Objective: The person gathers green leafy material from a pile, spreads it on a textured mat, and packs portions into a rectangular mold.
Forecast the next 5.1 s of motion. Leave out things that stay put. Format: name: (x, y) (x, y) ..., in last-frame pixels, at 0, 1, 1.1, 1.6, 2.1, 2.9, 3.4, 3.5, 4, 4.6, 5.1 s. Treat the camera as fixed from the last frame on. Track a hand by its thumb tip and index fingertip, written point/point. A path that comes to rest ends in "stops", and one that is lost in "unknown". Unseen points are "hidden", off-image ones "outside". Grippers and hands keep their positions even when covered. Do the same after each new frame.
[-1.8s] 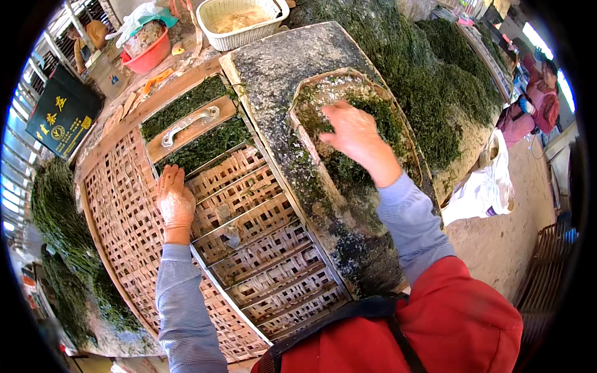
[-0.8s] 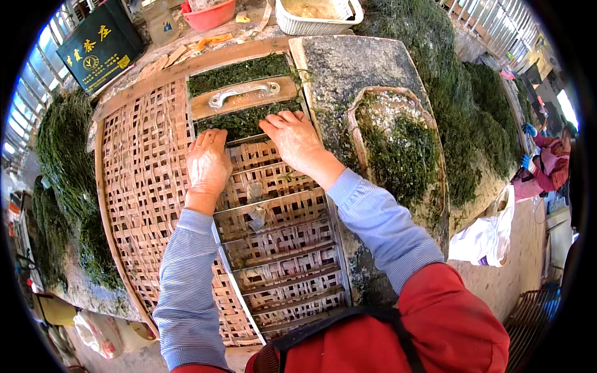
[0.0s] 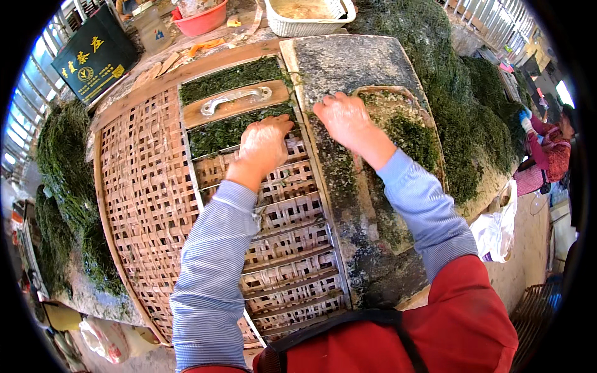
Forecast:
wooden press block with metal handle: (235, 103) (235, 103) (220, 108) (237, 130) (254, 128) stops
bunch of green seaweed strands: hidden hidden hidden hidden hidden (437, 145) (469, 141) (479, 138) (506, 117) (447, 114) (448, 23)
left hand: (272, 141)/(287, 121) (260, 138)/(251, 135) (251, 132)/(246, 130) (231, 153)/(215, 110) (217, 145)/(206, 110) (292, 253)/(280, 232) (438, 172)/(428, 151) (464, 148)/(446, 128) (505, 94)/(505, 107) (450, 84)/(448, 97) outside/(473, 2)
right hand: (326, 116)/(326, 113) (259, 113)/(262, 107) (239, 103)/(241, 92) (234, 136)/(237, 121) (302, 133)/(318, 82) (430, 159)/(427, 153) (471, 137)/(469, 123) (480, 132)/(478, 116) (530, 107)/(500, 68) (445, 172)/(454, 158) (403, 156)/(403, 140)

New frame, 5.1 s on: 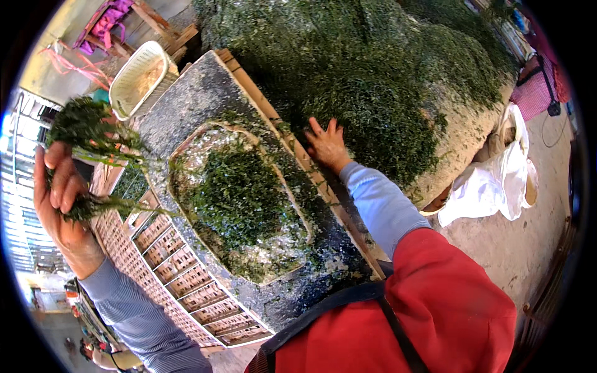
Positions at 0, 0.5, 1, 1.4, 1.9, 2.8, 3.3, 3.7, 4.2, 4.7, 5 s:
bunch of green seaweed strands: (89, 140) (195, 199) (139, 170) (180, 298) (168, 267) (180, 251) (192, 293) (93, 264) (51, 224) (265, 328) (169, 270)
handful of green seaweed: hidden (332, 134) (281, 96) (178, 174) hidden hidden hidden hidden hidden hidden hidden
left hand: (44, 150)/(51, 163) (165, 161)/(173, 157) (133, 119)/(147, 109) (168, 189)/(224, 160) (117, 218)/(140, 216) (130, 201)/(139, 200) (164, 240)/(178, 225) (28, 242)/(32, 242) unknown
right hand: (312, 148)/(305, 131) (334, 135)/(331, 119) (259, 79)/(244, 24) (129, 183)/(138, 115) (257, 226)/(245, 202) (214, 270)/(215, 252) (175, 206)/(167, 203) (250, 211)/(250, 205) (286, 231)/(261, 220) (344, 165)/(243, 193) (207, 145)/(212, 161)

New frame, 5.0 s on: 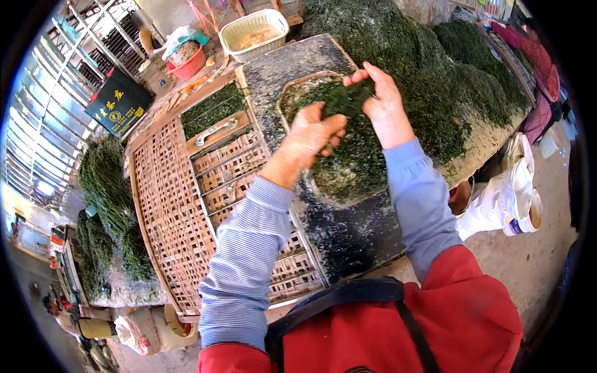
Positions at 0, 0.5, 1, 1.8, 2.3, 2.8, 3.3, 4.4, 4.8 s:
bunch of green seaweed strands: (343, 101) (223, 130) (203, 143) (220, 139) (199, 146) stops
left hand: (346, 118)/(341, 117) (230, 148)/(230, 134) (212, 161)/(207, 160) (202, 162)/(203, 154) (220, 168)/(216, 159) (225, 165)/(227, 147) (262, 156)/(262, 150) (236, 146)/(237, 136) (251, 161)/(256, 142)
right hand: (364, 62)/(365, 71) (273, 101)/(272, 105) (289, 76)/(299, 74) (226, 158)/(231, 152) (315, 95)/(311, 88) (271, 134)/(263, 114) (238, 131)/(236, 127) (246, 131)/(244, 132) (303, 123)/(301, 121)

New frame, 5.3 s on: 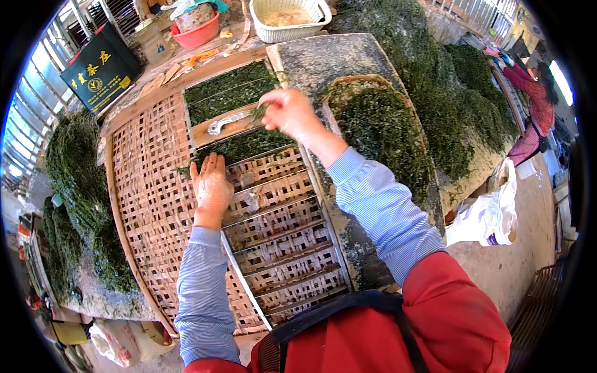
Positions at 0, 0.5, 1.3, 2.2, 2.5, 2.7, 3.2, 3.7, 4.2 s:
small tuft of seaweed: hidden hidden hidden hidden (384, 134) (374, 128) (300, 99) (275, 141) hidden
left hand: (219, 175)/(218, 156) (193, 183)/(191, 156) (204, 164)/(199, 155) (229, 173)/(221, 159) (230, 172)/(223, 158) (234, 173)/(226, 159) (235, 176)/(230, 155) (254, 162)/(268, 138) (210, 156)/(222, 135)
right hand: (273, 113)/(265, 103) (230, 178)/(212, 167) (224, 180)/(217, 175) (361, 163)/(368, 146) (374, 142)/(375, 137) (368, 141)/(368, 136) (295, 91)/(290, 86) (288, 144)/(287, 143) (347, 139)/(339, 127)

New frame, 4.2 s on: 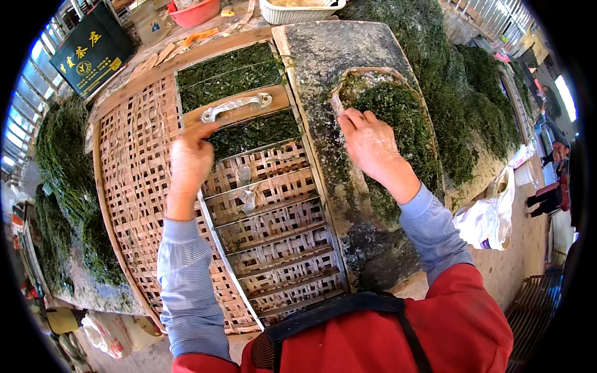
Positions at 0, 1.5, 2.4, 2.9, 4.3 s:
wooden press block with metal handle: (236, 107) (236, 107) (236, 107) (236, 107) (233, 141)
left hand: (202, 148)/(215, 125) (209, 141)/(218, 131) (261, 137)/(253, 133) (203, 171)/(208, 161) (208, 142)/(189, 119)
right hand: (355, 135)/(347, 122) (283, 139)/(266, 129) (292, 171)/(295, 161) (260, 149)/(261, 134) (245, 141)/(245, 131)

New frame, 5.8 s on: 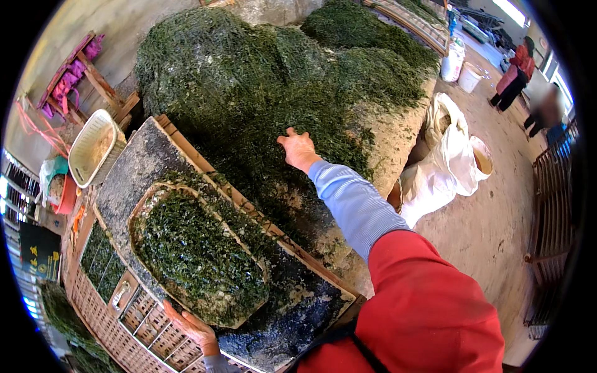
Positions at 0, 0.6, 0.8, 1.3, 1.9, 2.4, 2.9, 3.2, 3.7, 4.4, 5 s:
bunch of green seaweed strands: (294, 132) (270, 120) (255, 86) (258, 140) (271, 113) (262, 134) (261, 122) (247, 123) (235, 120) (243, 113) (217, 126)
left hand: (182, 312)/(166, 302) (184, 307)/(170, 297) (171, 309)/(159, 298) (105, 120)/(139, 93) (258, 144)/(288, 143) (234, 114)/(237, 128) (226, 81)/(229, 102) (199, 75)/(204, 103) (167, 68)/(182, 91) (229, 115)/(248, 108) (172, 82)/(176, 93)
right hand: (292, 154)/(282, 142) (269, 109)/(253, 84) (245, 73)/(237, 41) (255, 128)/(237, 100) (272, 74)/(269, 76) (317, 195)/(317, 165) (253, 203)/(244, 179) (306, 213)/(302, 185) (312, 189)/(311, 166) (232, 83)/(224, 73) (311, 216)/(318, 195)

